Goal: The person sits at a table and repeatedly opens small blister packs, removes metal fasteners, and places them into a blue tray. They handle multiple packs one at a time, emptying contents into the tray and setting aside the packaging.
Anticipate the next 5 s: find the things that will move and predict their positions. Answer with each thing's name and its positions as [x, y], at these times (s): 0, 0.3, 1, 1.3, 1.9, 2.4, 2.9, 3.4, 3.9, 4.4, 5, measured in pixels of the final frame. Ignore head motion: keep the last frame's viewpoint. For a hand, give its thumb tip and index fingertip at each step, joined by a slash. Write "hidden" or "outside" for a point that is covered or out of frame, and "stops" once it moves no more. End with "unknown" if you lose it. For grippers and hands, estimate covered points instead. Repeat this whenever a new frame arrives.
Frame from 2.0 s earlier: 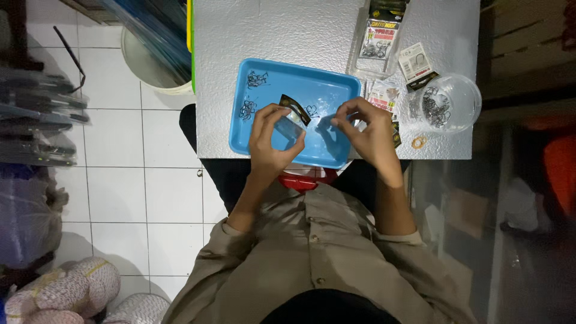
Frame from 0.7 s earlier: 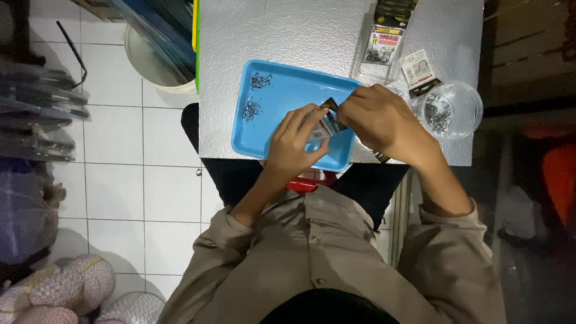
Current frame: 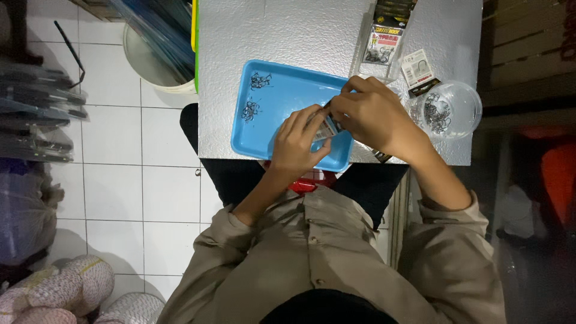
left hand: [327, 136]/[327, 112] [326, 135]/[325, 111] [330, 135]/[327, 106] [332, 134]/[328, 106] [338, 138]/[338, 113] [336, 132]/[337, 108] [338, 134]/[340, 109] [339, 137]/[342, 110] [334, 132]/[335, 105] [334, 132]/[333, 105] [332, 133]/[324, 105]
right hand: [340, 114]/[344, 119] [339, 111]/[340, 118] [340, 116]/[341, 117] [348, 119]/[346, 116] [348, 114]/[347, 108] [354, 110]/[357, 107] [353, 111]/[357, 106] [348, 116]/[349, 113] [349, 117]/[352, 114] [337, 119]/[335, 115] [344, 125]/[331, 120]

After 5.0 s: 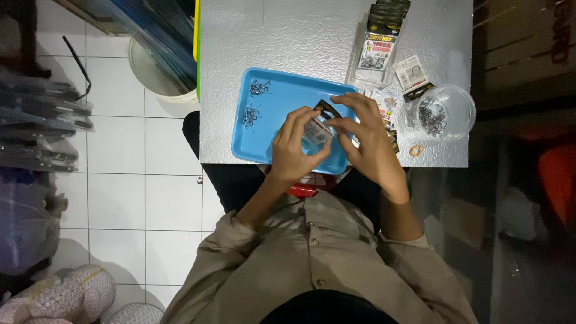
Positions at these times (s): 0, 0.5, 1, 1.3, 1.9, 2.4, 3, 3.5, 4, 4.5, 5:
clear fishing hook packet with black header: [320, 126] [312, 125] [292, 119] [289, 120] [286, 121] [287, 122] [288, 121] [285, 120] [301, 121] [314, 128] [297, 119]
left hand: [328, 138]/[319, 111] [320, 137]/[320, 116] [299, 131]/[292, 109] [298, 131]/[290, 109] [297, 132]/[287, 109] [298, 133]/[288, 110] [298, 133]/[288, 110] [296, 132]/[286, 110] [308, 134]/[301, 110] [321, 138]/[319, 114] [307, 134]/[296, 106]
right hand: [339, 129]/[325, 124] [324, 131]/[319, 126] [336, 116]/[330, 111] [324, 125]/[322, 126] [324, 121]/[325, 117] [317, 122]/[315, 112] [317, 124]/[316, 123] [316, 121]/[318, 122] [328, 127]/[330, 127] [326, 121]/[328, 118] [339, 112]/[337, 106]

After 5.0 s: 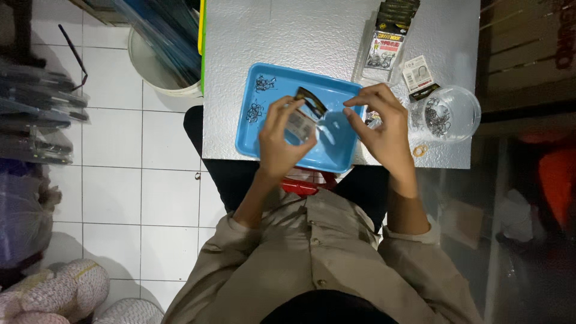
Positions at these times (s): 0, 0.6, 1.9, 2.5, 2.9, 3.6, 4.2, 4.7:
clear fishing hook packet with black header: [303, 115] [293, 113] [315, 123] [316, 125] [317, 122] [297, 117] [285, 117] [301, 117]
left hand: [312, 131]/[302, 102] [304, 126]/[291, 99] [320, 132]/[318, 109] [319, 138]/[320, 109] [327, 138]/[318, 110] [307, 126]/[298, 102] [295, 127]/[281, 101] [307, 127]/[298, 101]
right hand: [346, 110]/[344, 103] [330, 116]/[330, 119] [333, 119]/[338, 116] [333, 121]/[336, 122] [337, 118]/[335, 108] [321, 126]/[320, 120] [321, 117]/[320, 115] [339, 118]/[338, 114]

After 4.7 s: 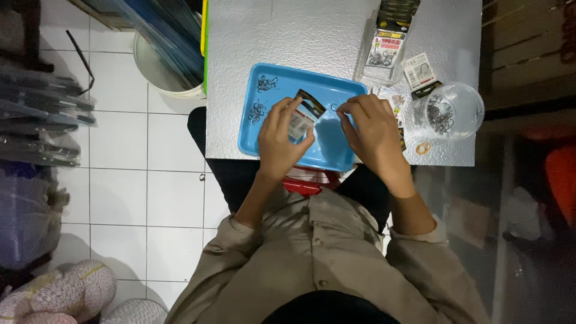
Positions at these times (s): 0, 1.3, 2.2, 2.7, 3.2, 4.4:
clear fishing hook packet with black header: [303, 115] [281, 126] [300, 117] [314, 120] [314, 114] [321, 125]
left hand: [309, 126]/[300, 99] [267, 137]/[289, 103] [283, 118]/[313, 101] [293, 121]/[309, 114] [317, 136]/[314, 126] [311, 140]/[314, 134]
right hand: [341, 115]/[340, 112] [342, 119]/[342, 118] [343, 122]/[341, 119] [325, 139]/[338, 127] [337, 137]/[347, 122] [328, 139]/[350, 130]

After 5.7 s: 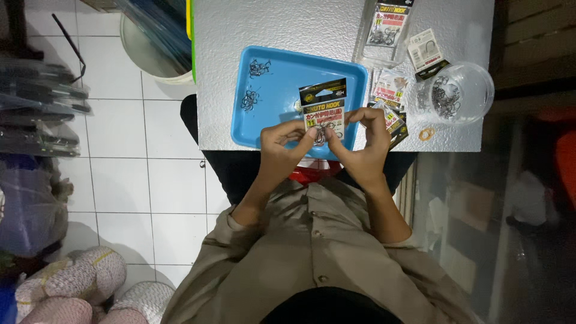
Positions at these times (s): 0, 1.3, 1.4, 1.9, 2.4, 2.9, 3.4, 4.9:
clear fishing hook packet with black header: [324, 111] [309, 97] [301, 90] [302, 125] [307, 148] [311, 146] [287, 123] [301, 126]
left hand: [317, 127]/[319, 128] [304, 117]/[305, 115] [295, 113]/[294, 112] [288, 132]/[291, 129] [307, 172]/[306, 131] [315, 162]/[316, 134] [300, 134]/[289, 109] [313, 130]/[309, 107]
right hand: [328, 128]/[356, 122] [321, 123]/[345, 104] [333, 110]/[354, 88] [311, 134]/[314, 104] [317, 150]/[316, 149] [316, 139]/[317, 138] [335, 118]/[336, 115] [314, 117]/[317, 122]

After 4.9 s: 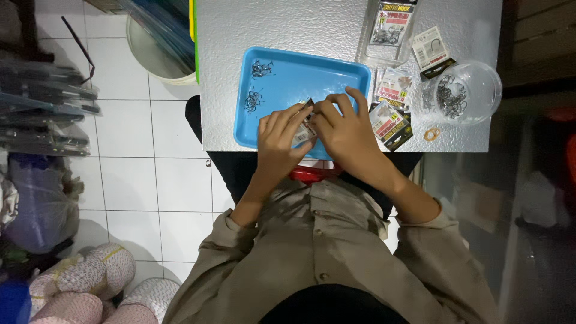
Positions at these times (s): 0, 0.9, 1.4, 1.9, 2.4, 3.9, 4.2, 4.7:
clear fishing hook packet with black header: [303, 127] [303, 125] [304, 126] [268, 114] [266, 115] [302, 119] stops
left hand: [316, 131]/[311, 108] [315, 133]/[310, 106] [316, 132]/[314, 106] [286, 119]/[265, 93] [285, 121]/[264, 95] [318, 125]/[307, 95] stops
right hand: [317, 118]/[320, 123] [310, 119]/[308, 119] [314, 127]/[305, 124] [324, 99]/[318, 94] [322, 104]/[318, 102] [315, 110]/[312, 111] [320, 111]/[322, 110] [318, 109]/[319, 108]

